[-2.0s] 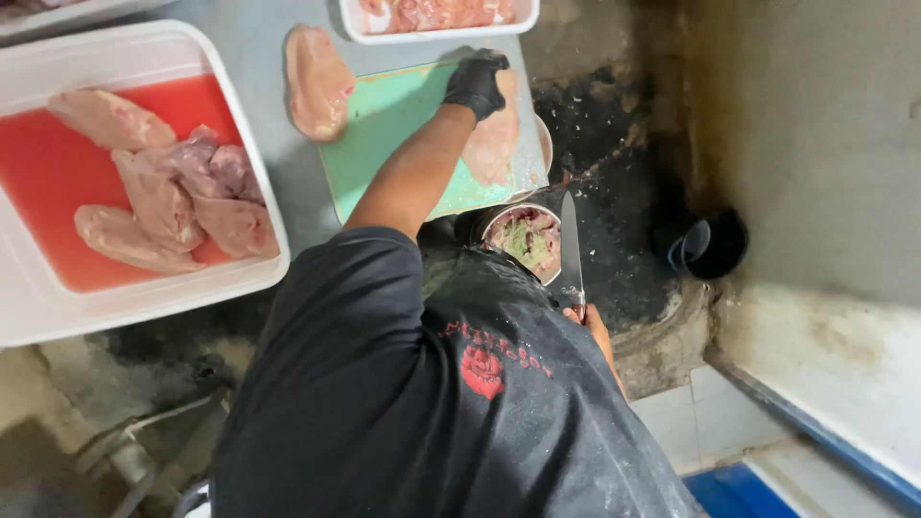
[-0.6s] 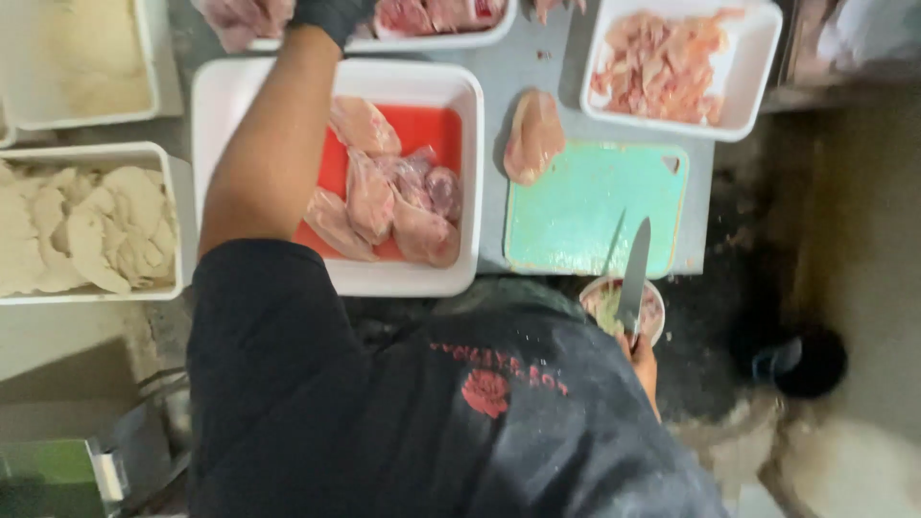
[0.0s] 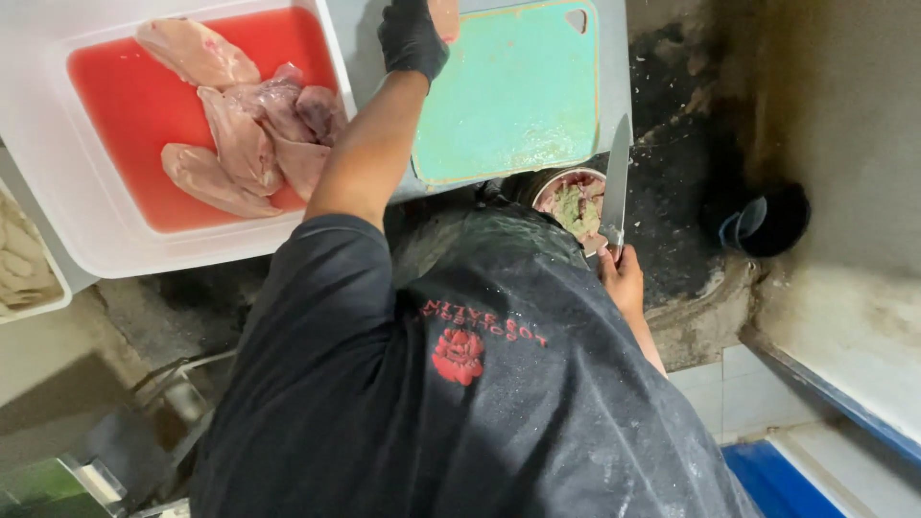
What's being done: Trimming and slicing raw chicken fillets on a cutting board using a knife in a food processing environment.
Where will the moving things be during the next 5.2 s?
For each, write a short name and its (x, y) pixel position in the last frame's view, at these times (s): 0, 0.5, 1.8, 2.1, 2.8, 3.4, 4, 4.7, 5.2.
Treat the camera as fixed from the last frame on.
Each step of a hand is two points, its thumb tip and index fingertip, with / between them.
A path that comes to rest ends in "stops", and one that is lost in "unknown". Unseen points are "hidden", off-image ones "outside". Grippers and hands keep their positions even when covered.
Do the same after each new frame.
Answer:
large kitchen knife: (616, 194) (646, 176) (646, 292) (642, 289) (708, 218) (622, 177) (585, 191) (537, 166) (540, 142)
thick raw chicken breast: (443, 17) (524, 62) (524, 62) (523, 79) (520, 121) (512, 132) (551, 129) (532, 116) (499, 92)
left hand: (433, 32)/(420, 7) (468, 65)/(463, 28) unknown
right hand: (603, 248)/(615, 265) (637, 236)/(649, 251) (623, 311)/(623, 322) (619, 307)/(616, 317) (675, 258)/(679, 273) (623, 247)/(639, 237) (580, 252)/(595, 263) (542, 219)/(555, 219) (532, 206)/(549, 221)

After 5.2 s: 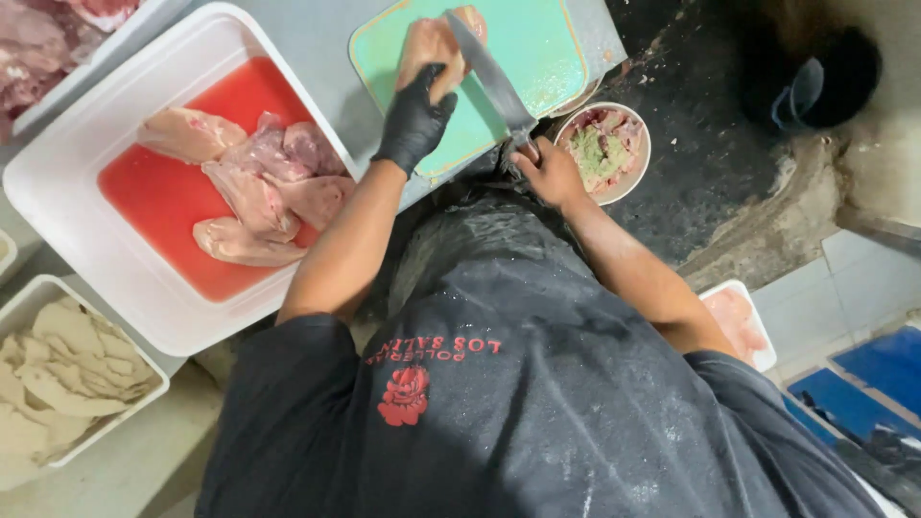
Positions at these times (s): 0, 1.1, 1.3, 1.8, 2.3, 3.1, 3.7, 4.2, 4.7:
large kitchen knife: (497, 86) (551, 92) (551, 89) (543, 124) (535, 152) (545, 139) (534, 156) (538, 168) (579, 149)
thick raw chicken breast: (435, 52) (437, 55) (437, 55) (437, 55) (437, 55) (437, 55) (437, 55) (437, 55) (461, 64)
small tapered chicken piece: hidden (550, 32) (551, 37) (558, 45) (562, 65) (545, 62) (536, 67) (539, 66) (552, 43)
left hand: (451, 90)/(443, 70) (520, 71)/(512, 37) (519, 74)/(511, 39) (522, 73)/(513, 49) (523, 65)/(519, 44) (493, 68)/(484, 63) (487, 60)/(487, 56) (500, 52)/(492, 50) unknown
right hand: (512, 156)/(536, 164) (565, 138)/(562, 164) (559, 130)/(559, 157) (555, 163)/(557, 185) (550, 196)/(557, 217) (556, 193)/(559, 216) (549, 202)/(547, 223) (553, 217)/(554, 238) (584, 205)/(591, 224)

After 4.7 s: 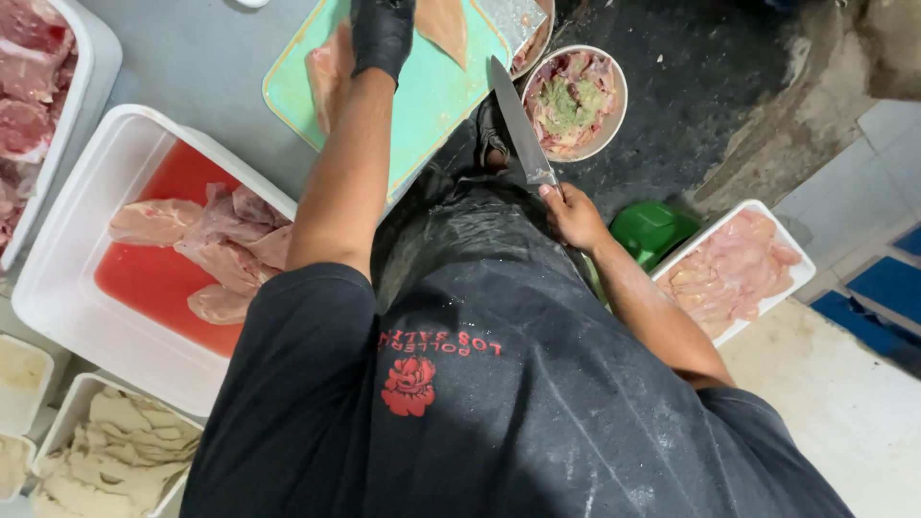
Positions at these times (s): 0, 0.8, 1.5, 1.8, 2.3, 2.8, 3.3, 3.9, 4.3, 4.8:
large kitchen knife: (522, 129) (502, 121) (471, 88) (480, 116) (460, 122) (440, 129) (424, 145) (408, 166) (404, 233) (486, 197)
thick raw chicken breast: (372, 84) (416, 91) (424, 92) (423, 88) (429, 87) (432, 86) (428, 96) (419, 104) (428, 104) (414, 135)
right hand: (543, 186)/(555, 203) (529, 176)/(539, 199) (498, 121)/(512, 153) (509, 149)/(526, 177) (484, 146)/(503, 173) (459, 145)/(480, 169) (441, 160)/(468, 177) (425, 182)/(445, 201) (442, 250)/(455, 261) (506, 239)/(517, 261)

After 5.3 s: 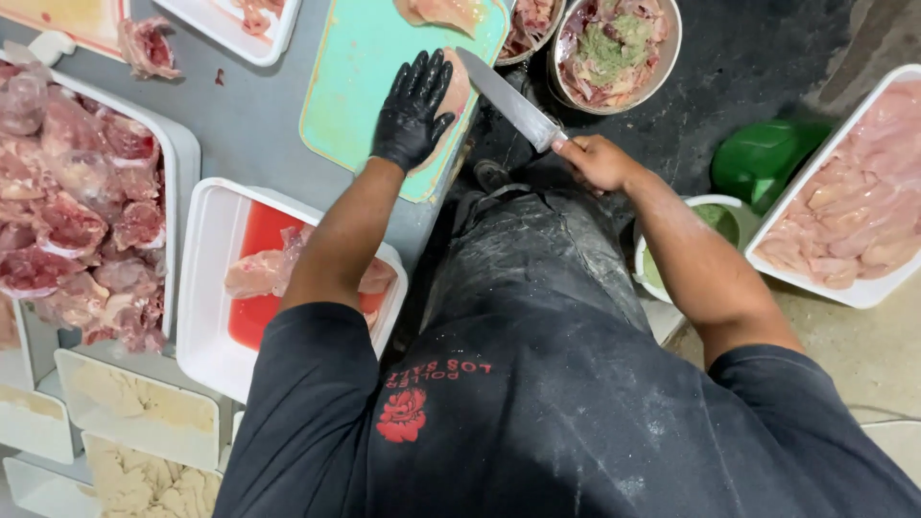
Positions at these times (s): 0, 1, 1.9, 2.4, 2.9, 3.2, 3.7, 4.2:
large kitchen knife: (515, 107) (447, 76) (466, 133) (456, 152) (458, 220) (494, 205) (528, 131) (508, 107)
thick raw chicken breast: (436, 101) (437, 91) (442, 92) (442, 94) (442, 96) (436, 126) (428, 123) (441, 96)
left hand: (453, 105)/(448, 55) (460, 123)/(460, 78) (462, 119)/(463, 75) (467, 120)/(463, 74) (457, 118)/(459, 73) (434, 94)/(449, 66) (422, 35)/(400, 31) (455, 132)/(455, 81)
right hand: (555, 142)/(577, 165) (480, 108)/(507, 129) (492, 147)/(515, 166) (473, 163)/(497, 180) (493, 227)/(513, 239) (536, 228)/(558, 242) (560, 172)/(577, 194) (548, 147)/(570, 168)

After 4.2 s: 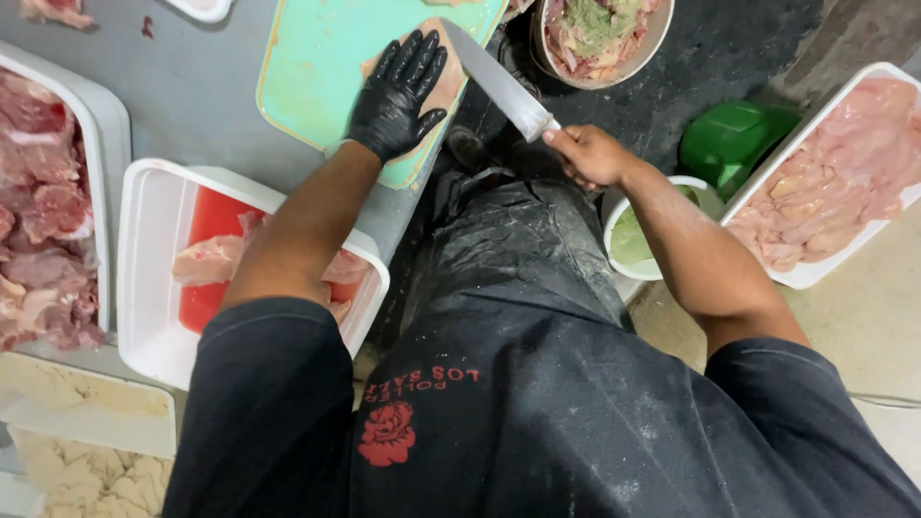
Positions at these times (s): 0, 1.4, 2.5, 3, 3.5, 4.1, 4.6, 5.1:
large kitchen knife: (504, 89) (446, 95) (422, 140) (458, 177) (501, 194) (387, 148) (491, 165) (496, 85)
thick raw chicken breast: (429, 72) (435, 89) (430, 91) (424, 91) stops
thin chicken slice: hidden hidden hidden hidden (417, 90) (363, 205) (374, 201) hidden
right hand: (545, 136)/(567, 160) (478, 119)/(506, 136) (450, 161)/(478, 175) (501, 197)/(524, 212) (546, 221)/(569, 231) (436, 170)/(463, 179) (535, 197)/(557, 208) (533, 146)/(544, 169)

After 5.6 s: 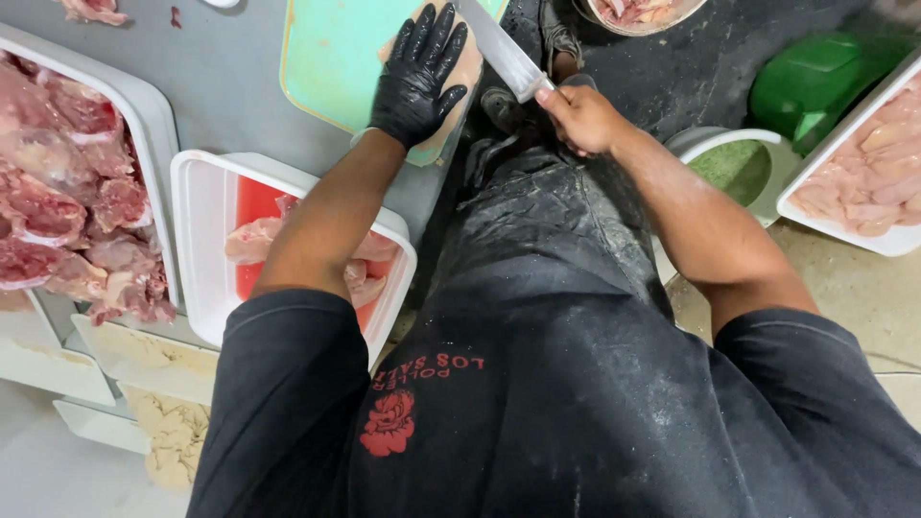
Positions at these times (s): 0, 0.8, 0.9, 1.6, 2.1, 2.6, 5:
large kitchen knife: (504, 55) (489, 68) (498, 81) (472, 84) (478, 104) (442, 108) (414, 125)
thick raw chicken breast: (442, 72) (444, 63) (443, 64) (439, 64) (445, 64) (445, 71) (417, 94)
right hand: (538, 93)/(560, 124) (513, 88)/(534, 112) (526, 98)/(548, 120) (495, 98)/(521, 122) (499, 118)/(520, 138) (472, 125)/(501, 147) (453, 162)/(475, 168)

